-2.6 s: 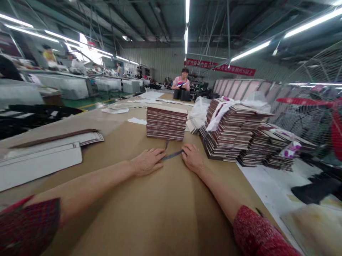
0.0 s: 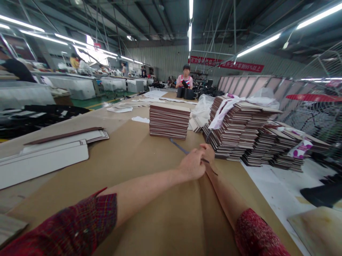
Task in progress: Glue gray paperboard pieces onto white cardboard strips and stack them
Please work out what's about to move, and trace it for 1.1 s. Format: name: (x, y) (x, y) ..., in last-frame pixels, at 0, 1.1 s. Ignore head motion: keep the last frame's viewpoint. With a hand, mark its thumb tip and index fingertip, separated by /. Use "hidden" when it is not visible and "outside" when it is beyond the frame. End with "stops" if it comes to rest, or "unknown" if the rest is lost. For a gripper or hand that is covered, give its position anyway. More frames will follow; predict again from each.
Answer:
left hand: (201, 162)/(204, 155) (168, 150)/(170, 147)

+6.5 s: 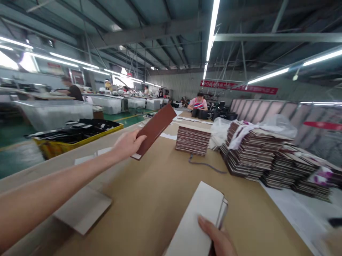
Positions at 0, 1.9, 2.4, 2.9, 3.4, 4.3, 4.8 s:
bunch of white cardboard strips: hidden (179, 255) outside outside (162, 247) outside outside
white cardboard strip: hidden hidden hidden hidden outside (224, 215) (248, 199)

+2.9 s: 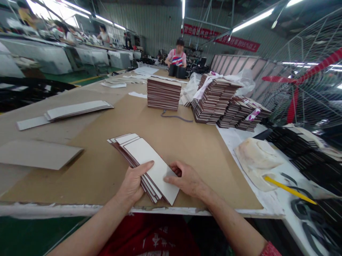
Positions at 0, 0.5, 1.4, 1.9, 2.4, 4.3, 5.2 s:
bunch of white cardboard strips: (143, 166) (131, 160) (139, 164) (144, 167) (136, 165) hidden (138, 170)
white cardboard strip: hidden (153, 170) (180, 140) (202, 133) stops
white cardboard strip: hidden hidden hidden hidden (155, 167) (205, 146) (205, 146)
white cardboard strip: hidden hidden hidden hidden hidden (155, 167) (196, 163)
left hand: (155, 163)/(156, 157) (154, 164)/(149, 159) (154, 164)/(151, 155) stops
right hand: (165, 178)/(168, 170) (161, 182)/(165, 171) (192, 157)/(190, 140) (196, 137)/(198, 135) (164, 168)/(163, 153) (167, 172)/(165, 169) (198, 170)/(196, 161)

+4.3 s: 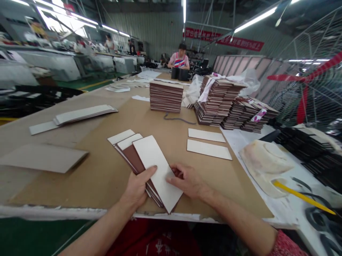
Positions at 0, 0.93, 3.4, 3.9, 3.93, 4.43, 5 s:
bunch of white cardboard strips: hidden (141, 173) hidden (143, 162) (143, 162) (122, 170) (107, 173)
white cardboard strip: (158, 171) (199, 167) (211, 165) stops
white cardboard strip: hidden hidden (204, 195) (192, 192) stops
white cardboard strip: hidden hidden hidden hidden hidden (136, 156) (151, 133)
right hand: (169, 176)/(168, 172) (202, 174)/(200, 165) (208, 184)/(204, 168) (170, 184)/(167, 163) (169, 183)/(166, 163) (163, 157)/(164, 159) (154, 139)/(156, 134)

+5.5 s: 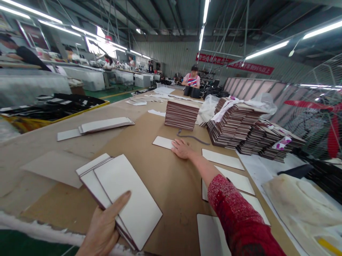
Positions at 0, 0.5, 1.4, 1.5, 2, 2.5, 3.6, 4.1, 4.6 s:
bunch of white cardboard strips: (122, 196) (117, 196) (107, 196) (108, 195) (52, 221) (83, 213) (105, 200) (65, 213) (3, 225)
white cardboard strip: hidden (130, 194) (162, 157) (165, 157) stops
white cardboard strip: hidden hidden hidden hidden (139, 177) (153, 180) (156, 175) (158, 176) (159, 177)
white cardboard strip: hidden hidden hidden hidden hidden hidden hidden (137, 176) (141, 200)
right hand: (172, 148)/(171, 142) (142, 191)/(142, 191) (160, 166)/(160, 160) (151, 173)/(150, 172) (156, 172)/(159, 176) (153, 190)/(156, 172) (152, 188)/(155, 172) (142, 185)/(151, 188) (140, 227)/(142, 201)

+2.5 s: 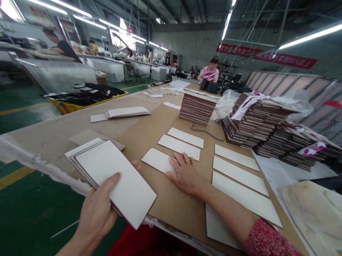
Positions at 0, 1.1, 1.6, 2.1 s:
bunch of white cardboard strips: (113, 179) (128, 173) (101, 176) (65, 175)
white cardboard strip: hidden hidden (151, 160) (153, 182)
left hand: (126, 173)/(126, 163) (134, 167)/(132, 163) (118, 172)/(115, 164) (93, 174)/(95, 159)
right hand: (166, 174)/(169, 160) (165, 171)/(168, 159) (160, 165)/(166, 170) (155, 200)/(156, 180)

